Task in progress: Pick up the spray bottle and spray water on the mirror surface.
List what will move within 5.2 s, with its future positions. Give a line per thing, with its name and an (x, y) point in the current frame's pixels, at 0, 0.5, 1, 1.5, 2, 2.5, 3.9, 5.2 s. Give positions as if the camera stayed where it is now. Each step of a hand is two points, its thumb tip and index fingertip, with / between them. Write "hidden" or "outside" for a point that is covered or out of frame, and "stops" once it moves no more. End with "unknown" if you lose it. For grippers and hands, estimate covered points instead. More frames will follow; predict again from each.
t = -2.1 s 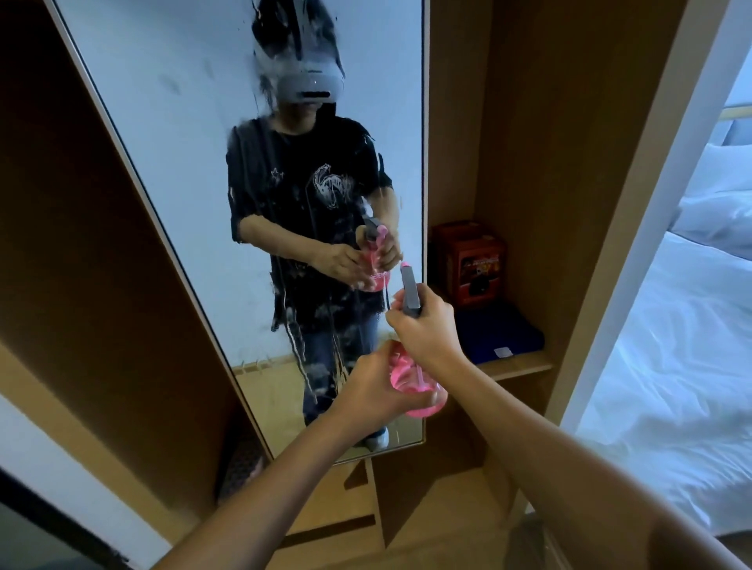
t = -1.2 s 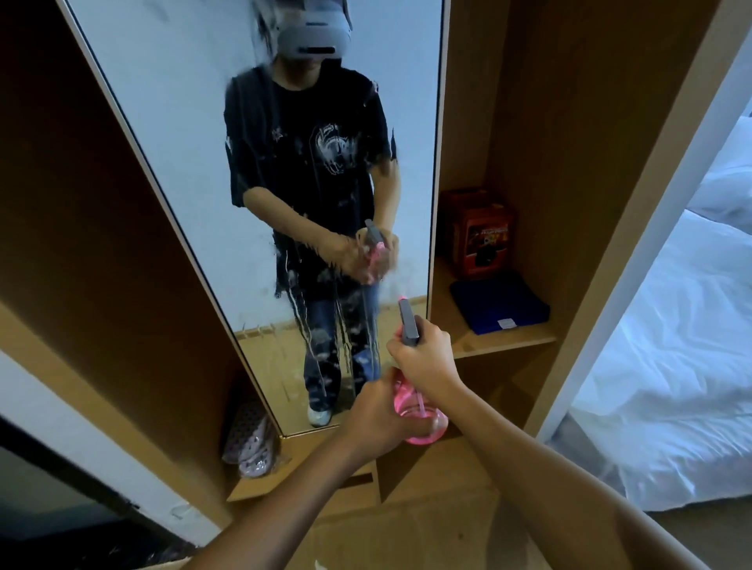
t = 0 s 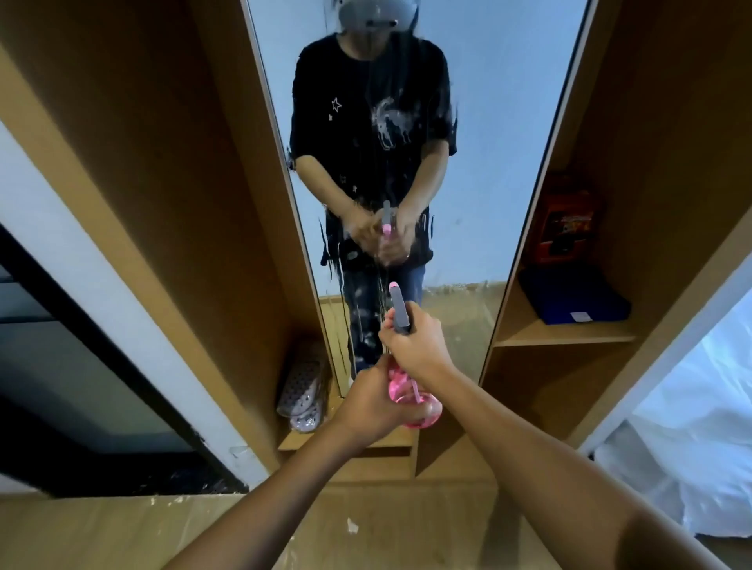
pink spray bottle: (408, 376) (362, 390) (348, 412) (368, 431) (404, 439) (443, 439) (479, 458) (375, 478)
left hand: (434, 408)/(417, 366) (389, 418)/(370, 376) (374, 437)/(357, 397) (393, 460)/(378, 417) (425, 471)/(412, 418) (467, 471)/(457, 429) (508, 486)/(494, 451) (398, 505)/(383, 473)
right hand: (383, 331)/(387, 319) (336, 345)/(342, 331) (328, 364)/(331, 358) (355, 379)/(356, 379) (388, 387)/(391, 387) (426, 385)/(430, 380) (463, 410)/(463, 406) (351, 434)/(357, 429)

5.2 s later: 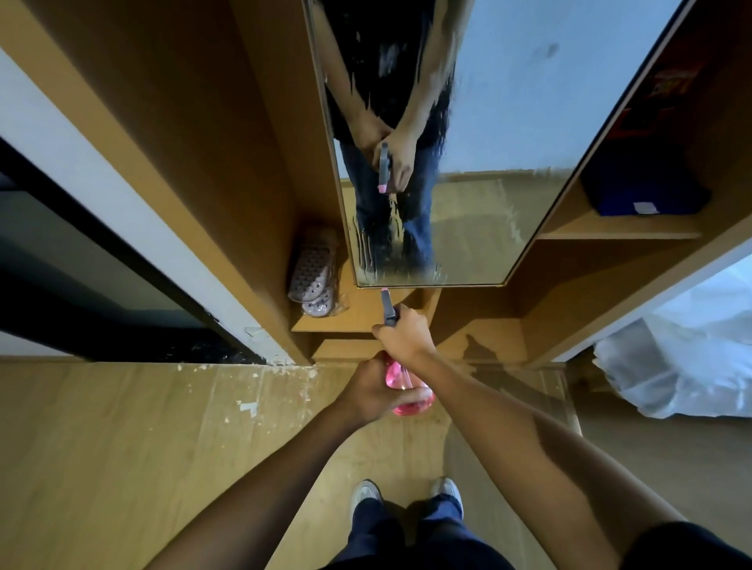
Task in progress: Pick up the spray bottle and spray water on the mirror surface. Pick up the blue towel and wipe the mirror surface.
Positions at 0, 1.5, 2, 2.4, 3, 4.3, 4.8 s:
pink spray bottle: (402, 369) (463, 402) (509, 362) (598, 292) (631, 196) (571, 144) (571, 144)
left hand: (427, 394)/(411, 365) (481, 436)/(479, 407) (529, 416)/(514, 368) (631, 340)/(615, 307) (662, 230)/(629, 214) (592, 177)/(544, 184) (606, 181)/(575, 191)
right hand: (377, 326)/(383, 321) (462, 348)/(465, 342) (502, 329)/(513, 312) (594, 257)/(607, 241) (628, 189)/(632, 182) (629, 151)/(623, 139) (640, 165)/(623, 156)

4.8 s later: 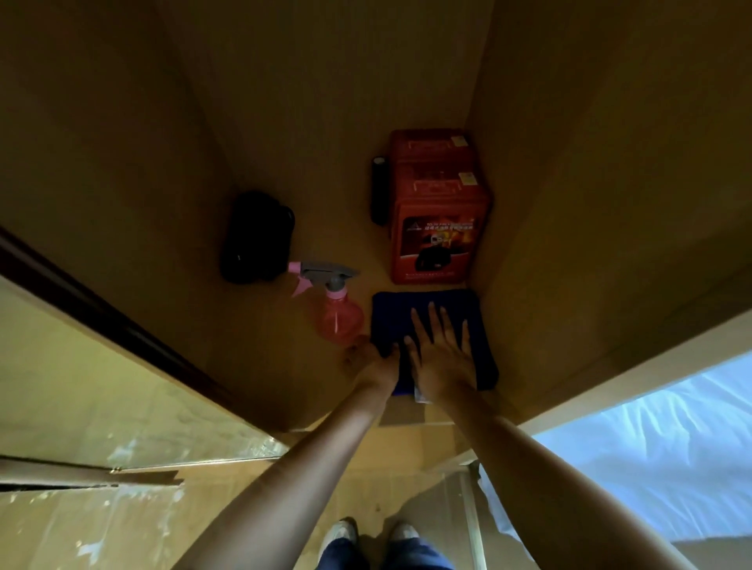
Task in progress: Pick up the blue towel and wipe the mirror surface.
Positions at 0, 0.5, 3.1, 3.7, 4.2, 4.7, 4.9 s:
blue towel: (432, 341) (440, 390) hidden hidden hidden hidden hidden
left hand: (396, 339)/(372, 343) (411, 363)/(411, 357) unknown
right hand: (411, 337)/(416, 307) (416, 386)/(420, 349) unknown

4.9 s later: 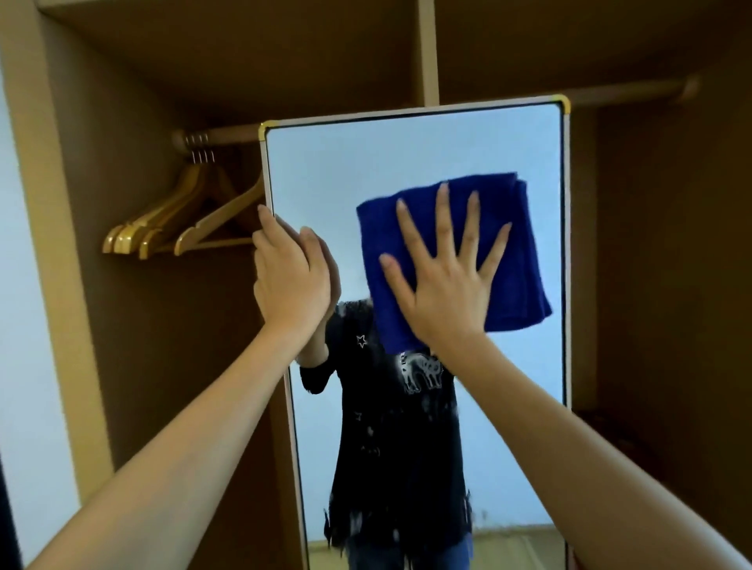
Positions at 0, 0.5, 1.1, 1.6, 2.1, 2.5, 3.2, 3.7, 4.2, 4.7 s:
blue towel: (452, 259) (441, 212) (446, 268) (381, 215) (390, 269) (349, 264) (358, 295) (356, 408) (352, 353) (392, 393)
left hand: (306, 225)/(263, 201) (295, 237)/(274, 232) (286, 231)/(282, 235) (278, 226)/(288, 237) (273, 235)/(285, 240) (255, 229)/(291, 240) (251, 279)/(293, 311) (251, 288)/(286, 317) (241, 288)/(282, 317) (249, 296)/(292, 311)
right hand: (388, 255)/(411, 201) (375, 196)/(403, 147) (385, 256)/(409, 206) (319, 206)/(343, 154) (327, 264)/(347, 211) (279, 266)/(299, 207) (292, 292)/(315, 238) (290, 412)/(303, 355) (285, 358)/(302, 301) (332, 399)/(346, 342)

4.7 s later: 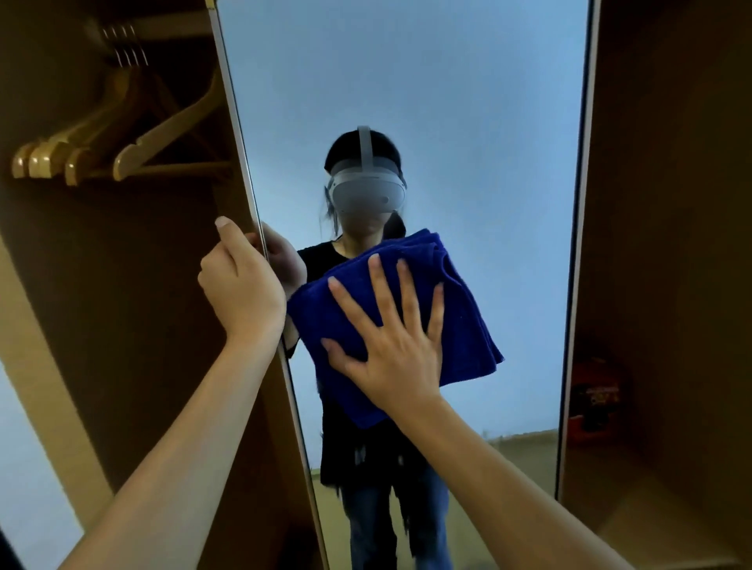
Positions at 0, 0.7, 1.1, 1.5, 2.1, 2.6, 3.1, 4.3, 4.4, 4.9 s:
blue towel: (395, 324) (532, 315) (536, 360) (536, 310) (540, 354) (505, 457) (435, 417) (525, 453) (524, 452) (402, 455)
left hand: (220, 221)/(275, 239) (282, 321)/(289, 316) (287, 348)/(295, 342) (289, 370)/(301, 369) (295, 407)/(311, 415) (300, 416)/(313, 420) (291, 417)/(315, 413) (286, 443)/(322, 446) stops
right hand: (329, 336)/(341, 273) (464, 311)/(493, 255) (472, 350)/(501, 299) (470, 297)/(501, 247) (475, 338)/(507, 294) (447, 461)/(469, 414) (376, 417)/(401, 367) (471, 446)/(495, 403) (468, 442)/(494, 400) (347, 472)/(358, 422)

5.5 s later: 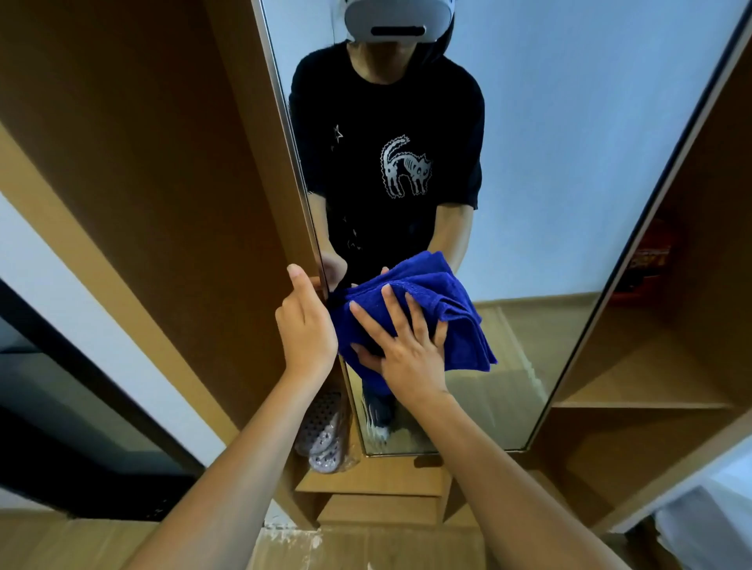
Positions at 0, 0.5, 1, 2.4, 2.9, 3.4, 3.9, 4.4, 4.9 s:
blue towel: (410, 321) (541, 314) (608, 239) (532, 389) (509, 404) (456, 396) (423, 421) (400, 431) (452, 444)
left hand: (292, 271)/(340, 289) (301, 282)/(342, 300) (317, 298)/(352, 305) (359, 392)/(359, 376) (358, 403)/(362, 390) (355, 418)/(367, 407) (333, 413)/(376, 422) (327, 404)/(355, 383) (333, 409)/(366, 405)
right hand: (355, 345)/(364, 296) (481, 323)/(508, 278) (526, 232)/(575, 176) (481, 377)/(510, 347) (467, 385)/(497, 359) (414, 386)/(441, 360) (383, 419)/(390, 398) (360, 434)/(366, 411) (414, 440)/(425, 423)

